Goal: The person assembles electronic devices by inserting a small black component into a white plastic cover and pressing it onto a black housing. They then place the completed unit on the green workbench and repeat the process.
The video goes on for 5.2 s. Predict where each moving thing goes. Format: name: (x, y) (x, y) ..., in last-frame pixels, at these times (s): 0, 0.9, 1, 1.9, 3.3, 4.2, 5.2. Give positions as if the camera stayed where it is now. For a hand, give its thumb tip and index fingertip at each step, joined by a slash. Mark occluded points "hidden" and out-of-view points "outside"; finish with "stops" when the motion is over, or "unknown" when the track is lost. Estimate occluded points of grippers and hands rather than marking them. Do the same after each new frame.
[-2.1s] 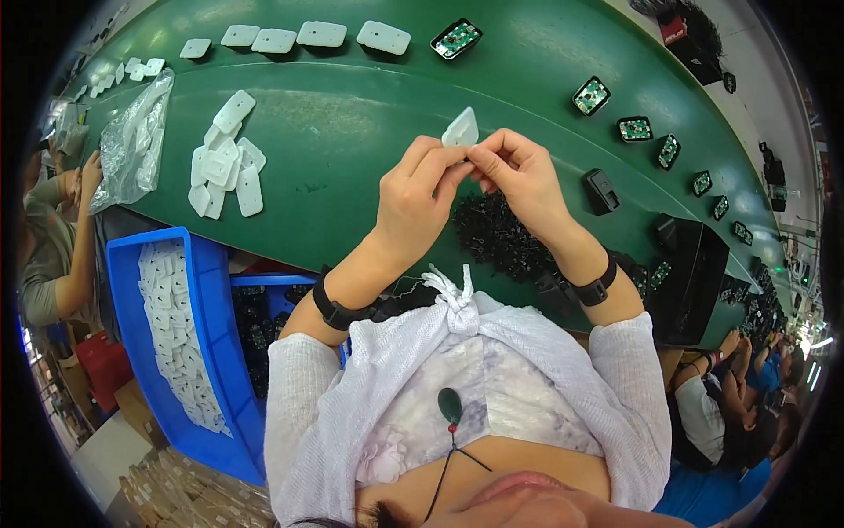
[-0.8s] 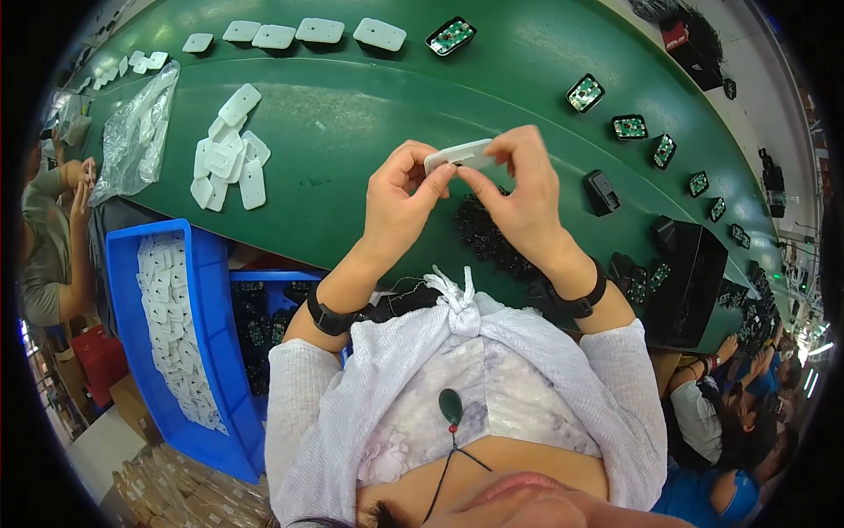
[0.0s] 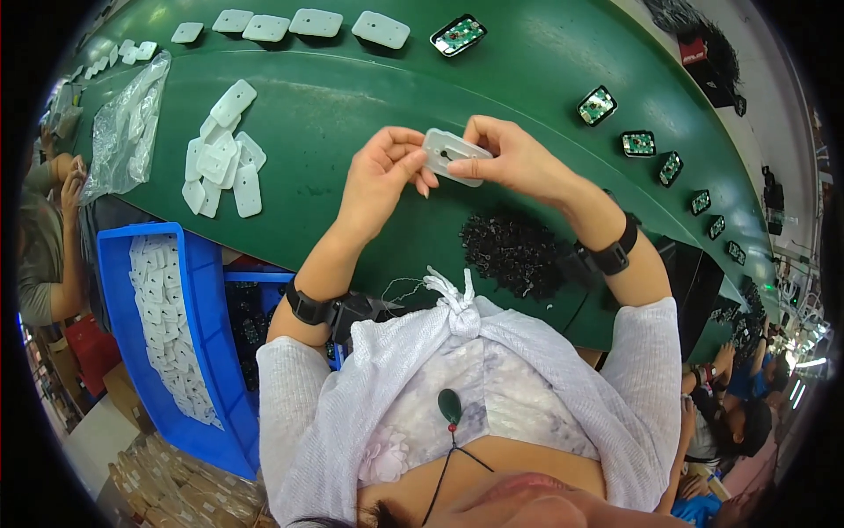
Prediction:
white plastic cover: (456, 157) (427, 146) (433, 139) (445, 163) (451, 167) stops
black housing with circuit board: (458, 34) (518, 134) (519, 139) (527, 143) (527, 143) (525, 154) (524, 175)
small black component: (446, 153) (428, 139) (434, 134) hidden hidden (457, 164) (461, 167)
left hand: (419, 148)/(426, 137) (432, 167)/(416, 121) (429, 165)/(421, 121) unknown
right hand: (450, 163)/(471, 152) (525, 133)/(537, 116) (529, 135)/(539, 119) (467, 167)/(463, 157) (474, 168)/(471, 160) (538, 160)/(540, 124) unknown

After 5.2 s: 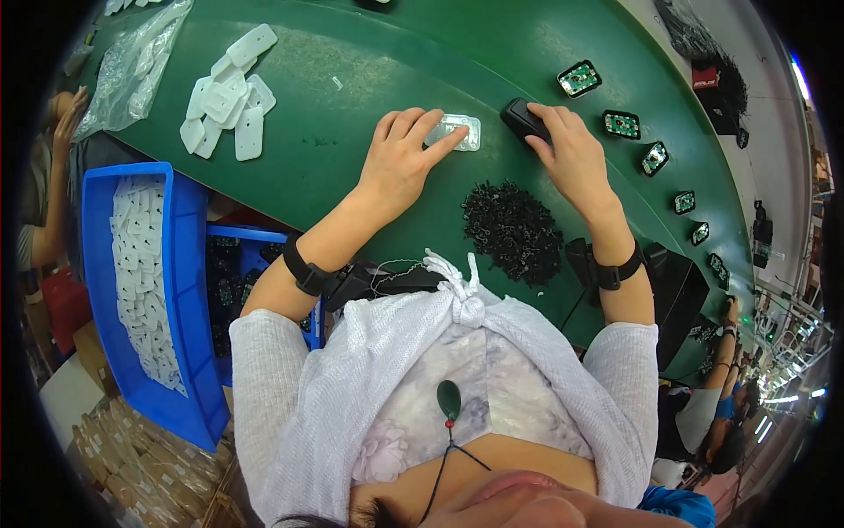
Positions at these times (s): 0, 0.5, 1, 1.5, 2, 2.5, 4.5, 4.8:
white plastic cover: (454, 132) (456, 133) (456, 134) (458, 135) (461, 139) (448, 138) (458, 6) (462, 5)
black housing with circuit board: (524, 119) (525, 120) (525, 120) (525, 120) (497, 130) (474, 140) hidden (453, 17)
left hand: (426, 151)/(461, 128) (431, 150)/(449, 115) (435, 151)/(451, 117) unknown

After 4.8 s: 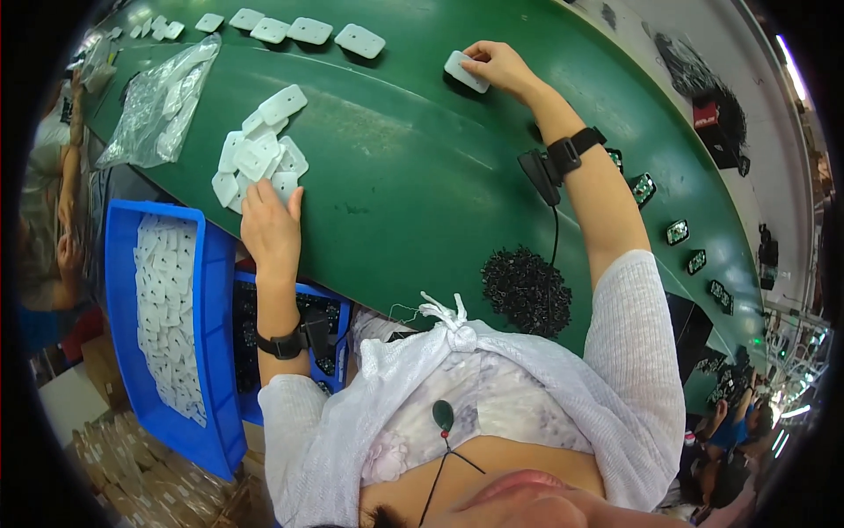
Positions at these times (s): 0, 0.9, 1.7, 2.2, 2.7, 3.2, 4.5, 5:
white plastic cover: (467, 71) (419, 44) stops
white plastic cover: (282, 189) (368, 204) (538, 242) (543, 211) (538, 198) (540, 203) (555, 320) (545, 298)
black housing with circuit board: (459, 83) (414, 58) stops
small black component: hidden hidden hidden hidden (571, 276) hidden (556, 310) (540, 298)
left hand: (299, 189)/(271, 189) (354, 197)/(357, 165) (522, 229)/(532, 201) (530, 185)/(539, 174) (518, 181)/(520, 158) (523, 184)/(533, 177) (541, 307)/(551, 307) (519, 292)/(539, 290)
right hand: (457, 64)/(461, 56) (564, 324)/(589, 289) (546, 279)/(558, 272) (563, 283)/(583, 290) (575, 279)/(582, 277) (585, 263)/(591, 265) (564, 320)/(566, 311) (547, 307)/(551, 304)

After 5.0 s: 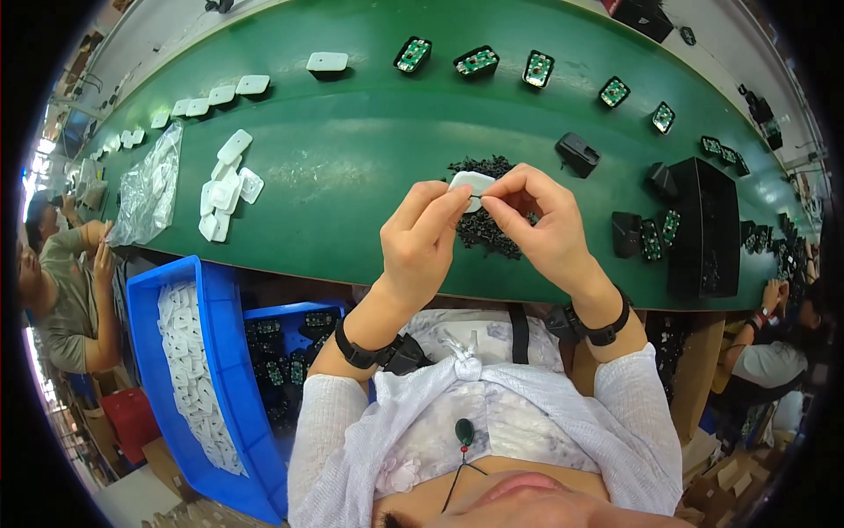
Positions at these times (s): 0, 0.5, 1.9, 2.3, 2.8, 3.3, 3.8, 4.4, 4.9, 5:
white plastic cover: (471, 189) (445, 173) (351, 154) (341, 161) (334, 170) hidden hidden (285, 143) (319, 72) (328, 67)
black housing with circuit board: (413, 54) (413, 54) (403, 57) (384, 77) (410, 124) (374, 168) (377, 160) (371, 113) (353, 95) (349, 92)
small black component: (476, 197) (449, 193) (369, 166) (369, 169) (381, 165) hidden hidden hidden hidden hidden
left hand: (454, 202)/(465, 186) (445, 200)/(443, 193) (354, 154)/(358, 152) (395, 181)/(352, 152) (363, 185)/(358, 149) (345, 191)/(359, 159) (372, 188)/(357, 149) (351, 147)/(365, 145) (246, 142)/(234, 133) (250, 139)/(237, 129)
right hand: (490, 204)/(493, 198) (463, 196)/(470, 193) (433, 48)/(403, 44) (391, 82)/(386, 62) (424, 132)/(405, 107) (397, 169)/(372, 151) (390, 157)/(371, 138) (355, 123)/(355, 104) (361, 65)/(352, 55) (363, 62)/(353, 52)

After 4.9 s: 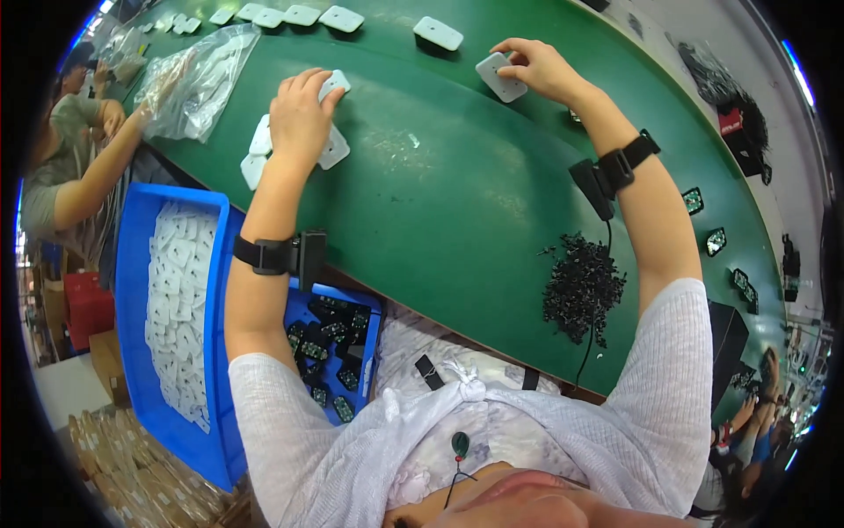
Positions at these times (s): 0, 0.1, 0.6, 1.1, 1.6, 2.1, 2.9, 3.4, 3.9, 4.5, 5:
white plastic cover: (501, 77) (507, 73) (519, 78) stops
white plastic cover: (331, 87) (334, 84) (331, 86) (437, 155) (499, 233) (534, 242) (526, 219) (521, 218) (536, 230) (536, 247) (528, 245)
black housing with circuit board: (517, 125) (515, 119) (507, 89) stops
small black component: hidden hidden hidden hidden hidden (546, 251) (527, 224) (529, 232) (532, 242) (529, 251) (516, 253)
left hand: (340, 90)/(329, 73) (343, 87)/(331, 68) (334, 86)/(324, 87) (416, 149)/(421, 129) (492, 225)/(498, 201) (523, 249)/(541, 237) (513, 233)/(526, 220) (510, 232)/(524, 217) (526, 242)/(537, 231) (520, 252)/(523, 226) (513, 260)/(509, 258)
right hand: (501, 71)/(494, 54) (502, 68)/(494, 51) (512, 60)/(513, 42) (567, 221)/(570, 212) (536, 248)/(538, 241) (560, 245)/(556, 240) (526, 232)/(535, 226) (535, 227)/(537, 226) (546, 237)/(544, 230) (544, 256)/(554, 252) (525, 259)/(536, 264)

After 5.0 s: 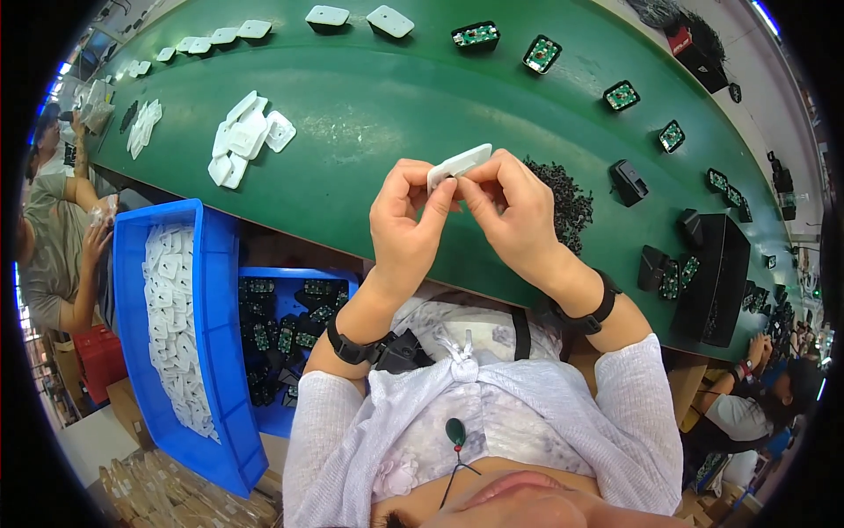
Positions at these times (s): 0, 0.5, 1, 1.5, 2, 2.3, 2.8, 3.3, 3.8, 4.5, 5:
white plastic cover: (459, 165) (457, 178) (409, 144) (390, 149) (412, 146) (405, 157) (409, 139) (414, 120) (419, 101) (428, 43) (414, 24)
black housing with circuit board: (475, 37) (475, 37) (475, 37) (449, 47) (469, 108) (418, 139) (407, 151) (411, 154) (425, 77) (416, 54) (409, 39)
small black component: (451, 177) (451, 184) (399, 143) (389, 144) (418, 145) hidden hidden hidden hidden hidden hidden
left hand: (449, 184)/(444, 182) (442, 185)/(440, 181) (380, 138)/(386, 129) (390, 132)/(382, 119) (404, 164)/(400, 123) (379, 162)/(378, 119) (373, 173)/(392, 137) (395, 180)/(399, 135) (406, 122)/(415, 120) (229, 129)/(239, 118) (219, 102)/(225, 90)
right hand: (462, 181)/(476, 185) (460, 187)/(475, 173) (449, 100)/(449, 84) (449, 54)/(454, 33) (476, 117)/(467, 90) (438, 146)/(421, 117) (427, 160)/(406, 134) (429, 158)/(409, 132) (420, 101)/(407, 73) (428, 45)/(407, 31) (485, 81)/(484, 67)

